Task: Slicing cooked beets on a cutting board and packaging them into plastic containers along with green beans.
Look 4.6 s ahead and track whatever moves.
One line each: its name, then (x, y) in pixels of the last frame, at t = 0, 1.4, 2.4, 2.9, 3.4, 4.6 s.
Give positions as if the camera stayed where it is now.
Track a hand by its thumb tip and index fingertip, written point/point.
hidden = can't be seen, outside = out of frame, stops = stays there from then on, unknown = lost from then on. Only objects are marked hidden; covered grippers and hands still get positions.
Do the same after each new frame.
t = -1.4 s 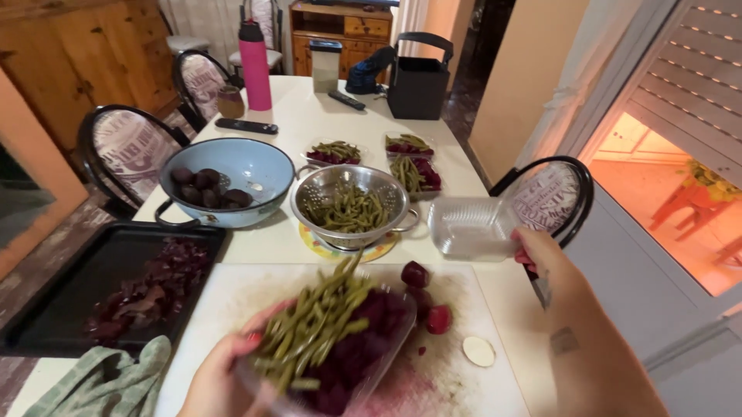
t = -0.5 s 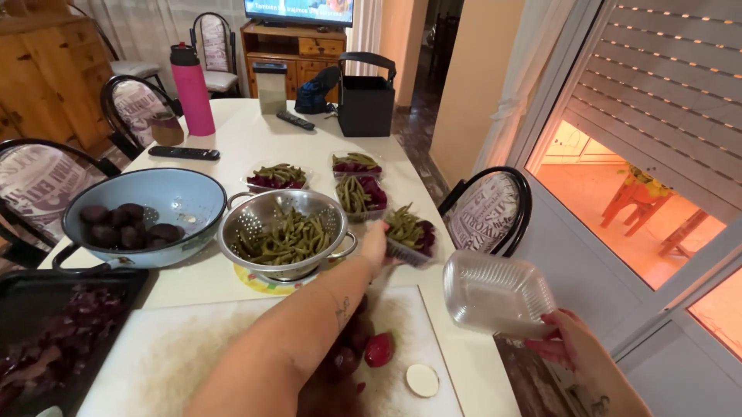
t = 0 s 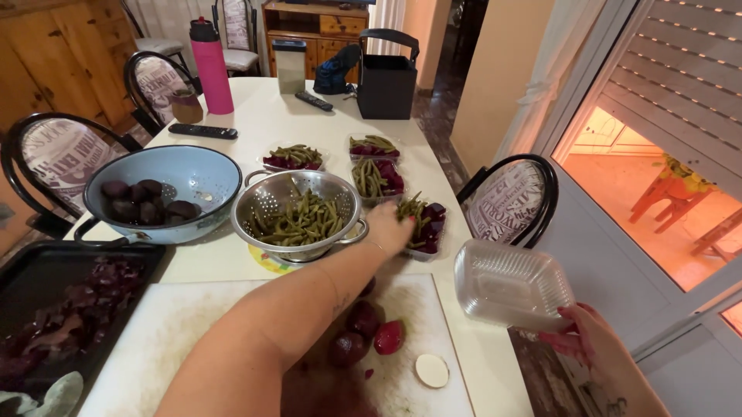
plastic container of green beans and beets: (417, 226) (360, 175) (359, 182) stops
plastic container of green beans and beets: (377, 180) (353, 145) (346, 151) stops
plastic container of green beans and beets: (374, 148) (372, 125) (364, 129) stops
stack of clear plastic containers: (514, 285) (482, 267) (424, 229) (412, 231) stops
single clear plastic container: hidden hidden (417, 221) (322, 207) (164, 302) (146, 307)
kitchen knife: hidden hidden hidden outside outside (137, 412)
dark peeled beet: (347, 349) (347, 349) (347, 349) (347, 349) (347, 349) (244, 386)
left hand: (409, 220)/(401, 222) (405, 223)/(404, 198) (403, 234)/(406, 239) (289, 212)/(289, 205) (160, 327)/(162, 323) outside
right hand: (561, 306)/(559, 307) (532, 277)/(528, 282) (480, 237)/(478, 246) (492, 250)/(495, 245) (442, 256)/(450, 241) outside/(186, 405)

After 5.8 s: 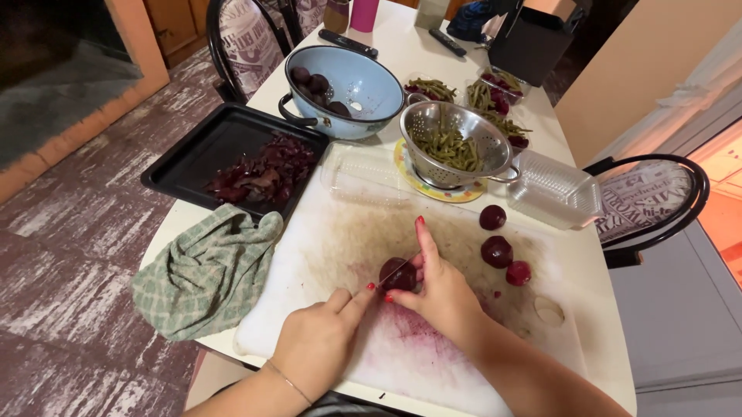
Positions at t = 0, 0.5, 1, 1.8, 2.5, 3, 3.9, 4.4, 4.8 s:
kitchen knife: (378, 287) (379, 290) (372, 294) (328, 296) (373, 302) (314, 312) (364, 304) (385, 300) (368, 304)
dark peeled beet: (398, 276) (397, 275) (394, 275) (403, 304) (399, 315) (401, 301) (405, 296) stops
left hand: (347, 324)/(371, 287) (355, 324)/(375, 289) (337, 330)/(363, 295) (304, 319)/(318, 294) (357, 323)/(380, 309) (291, 327)/(310, 312) (331, 338)/(358, 308) (353, 332)/(379, 303) (335, 343)/(364, 309)
right hand: (390, 299)/(420, 220) (389, 297)/(407, 231) (389, 293)/(387, 250) (398, 324)/(388, 276) (397, 334)/(377, 289) (397, 314)/(388, 277) (404, 310)/(408, 289) (403, 310)/(409, 298) (403, 315)/(417, 298)

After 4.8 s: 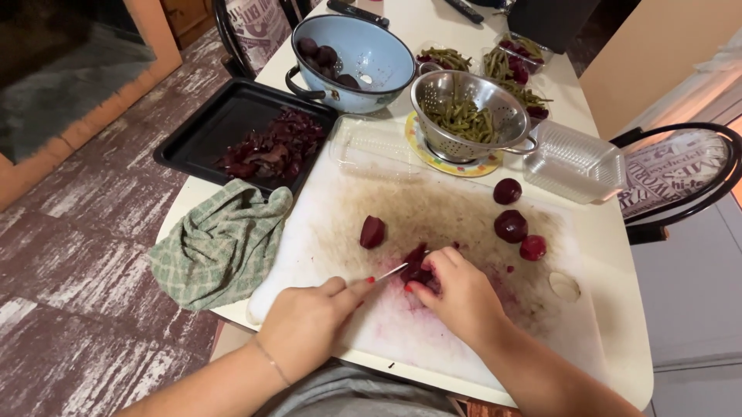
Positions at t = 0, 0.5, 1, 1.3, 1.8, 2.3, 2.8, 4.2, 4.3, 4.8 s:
kitchen knife: (378, 278) (369, 295) (404, 278) (385, 293) (403, 285) (384, 297) (317, 295) (400, 280) (405, 276) (359, 291)
dark peeled beet: (417, 268) (417, 269) (419, 267) (417, 266) (418, 267) (410, 274) hidden (444, 231) stops
beet half: (372, 232) (372, 232) (372, 232) (372, 232) (372, 232) (372, 232) (372, 232) (419, 283) stops
left hand: (344, 314)/(372, 280) (339, 330)/(363, 295) (374, 311)/(398, 280) (351, 334)/(379, 294) (370, 323)/(395, 287) (358, 332)/(375, 299) (279, 321)/(305, 300) (363, 297)/(393, 278) (373, 292)/(401, 275) (328, 309)/(350, 290)
right hand: (412, 288)/(426, 271) (412, 291)/(432, 270) (418, 287)/(443, 285) (419, 287)/(443, 284) (422, 290)/(441, 284) (423, 292)/(389, 275) (426, 249)/(415, 238) (422, 294)/(409, 273) (420, 294)/(409, 274) (414, 294)/(410, 272)

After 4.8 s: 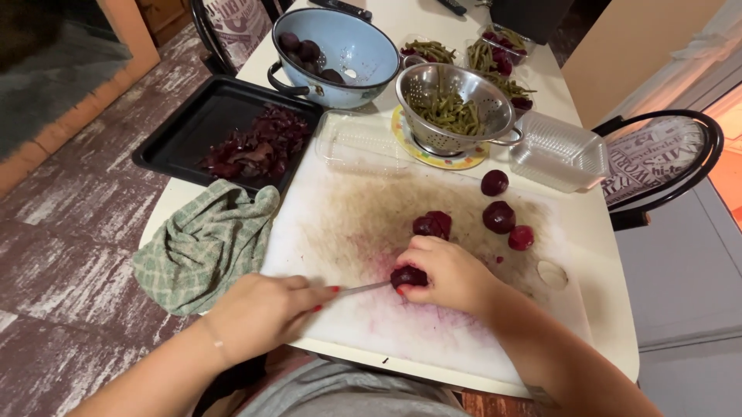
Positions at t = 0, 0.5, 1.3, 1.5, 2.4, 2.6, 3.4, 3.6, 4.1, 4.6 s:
kitchen knife: (348, 290) (383, 269) (385, 280) (363, 294) (388, 285) (391, 285) (395, 285) (400, 286) (358, 301) (387, 255)
beet half: (408, 277) (406, 270) (403, 269) (402, 269) (399, 267) (398, 266) (398, 267) (399, 268) (397, 261) (395, 240)
left hand: (318, 309)/(339, 289) (349, 315)/(373, 275) (350, 325)/(377, 282) (329, 337)/(355, 295) (345, 333)/(380, 286) (360, 331)/(387, 287) (361, 327)/(391, 285) (369, 328)/(394, 286) (323, 336)/(348, 306) (356, 278)/(371, 261)
right hand: (404, 290)/(400, 268) (404, 289)/(412, 265) (402, 286)/(422, 269) (403, 293)/(427, 275) (410, 290)/(428, 279) (408, 289)/(432, 278) (408, 290)/(434, 278) (408, 290)/(436, 279) (433, 259)/(429, 248) (487, 215)/(481, 202)

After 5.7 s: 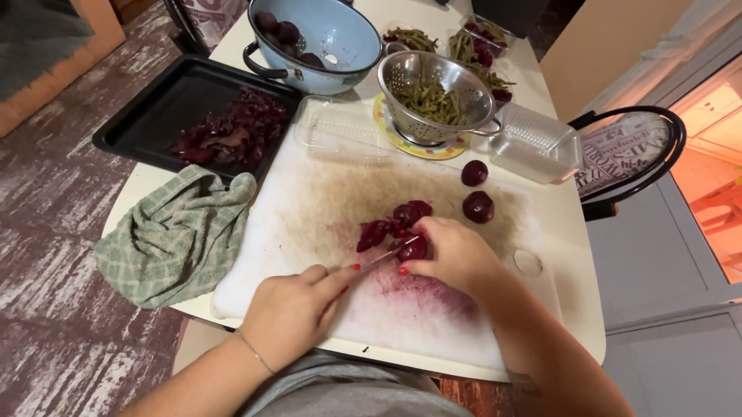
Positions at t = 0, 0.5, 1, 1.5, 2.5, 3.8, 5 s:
kitchen knife: (369, 265) (392, 254) (367, 271) (323, 275) (376, 273) (383, 271) (395, 275)
small bright red beet: (413, 248) (411, 251) (410, 251) (409, 258) (407, 264) (408, 263) (415, 265)
left hand: (343, 296)/(356, 268) (361, 275)/(382, 255) (337, 296)/(355, 277) (288, 303)/(306, 278) (343, 313)/(368, 276) (350, 309)/(377, 271) (367, 305)/(389, 274)
right hand: (403, 269)/(416, 234) (412, 266)/(411, 239) (409, 267)/(416, 244) (411, 245)/(411, 238) (402, 275)/(413, 263) (407, 278)/(421, 272) (406, 274)/(425, 269)

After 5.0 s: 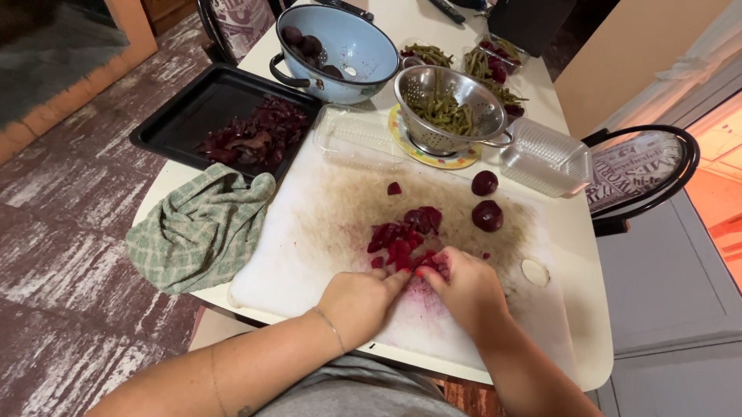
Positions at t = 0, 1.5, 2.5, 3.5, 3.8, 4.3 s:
kitchen knife: (412, 271) (406, 278) (389, 248) (434, 283) (440, 286) (433, 289)
small bright red beet: (430, 264) (433, 267) (421, 240) stops
dark peeled beet: (487, 215) (487, 215) (492, 214) (453, 285) stops
left hand: (384, 298)/(406, 270) (368, 312)/(399, 276) (363, 270)/(378, 247) (394, 317)/(422, 284) (398, 316)/(429, 288) (403, 318)/(430, 292)
right hand: (422, 272)/(440, 268) (429, 277)/(436, 266) (501, 221)/(503, 198) (448, 308)/(467, 288) (447, 308)/(466, 289) (444, 307)/(446, 275)

